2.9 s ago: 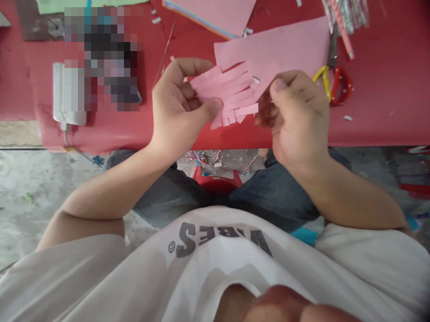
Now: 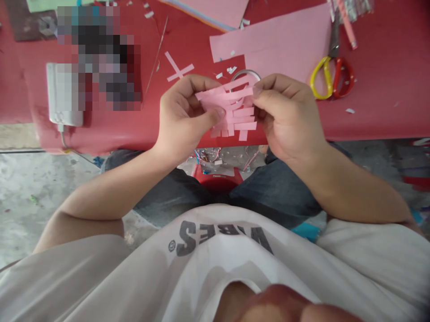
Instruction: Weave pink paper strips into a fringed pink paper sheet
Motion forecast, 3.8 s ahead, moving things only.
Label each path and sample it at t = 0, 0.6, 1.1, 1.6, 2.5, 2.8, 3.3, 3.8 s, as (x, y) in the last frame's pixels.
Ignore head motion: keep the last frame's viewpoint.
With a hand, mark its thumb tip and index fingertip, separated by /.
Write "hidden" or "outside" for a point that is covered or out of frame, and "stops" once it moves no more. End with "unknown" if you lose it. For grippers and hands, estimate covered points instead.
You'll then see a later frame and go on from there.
fringed pink paper sheet with woven strips: (229, 107) (230, 110) (229, 113) (228, 112) (226, 108) (218, 101) (221, 103) (224, 104)
left hand: (227, 112)/(217, 94) (232, 110)/(220, 108) (234, 111)/(227, 113) (233, 108)/(224, 113) (230, 105)/(220, 109) (225, 98)/(216, 85) (223, 97)/(211, 92) (221, 96)/(210, 97)
right hand: (249, 90)/(256, 102) (248, 96)/(259, 105) (245, 93)/(259, 106) (241, 98)/(251, 106) unknown

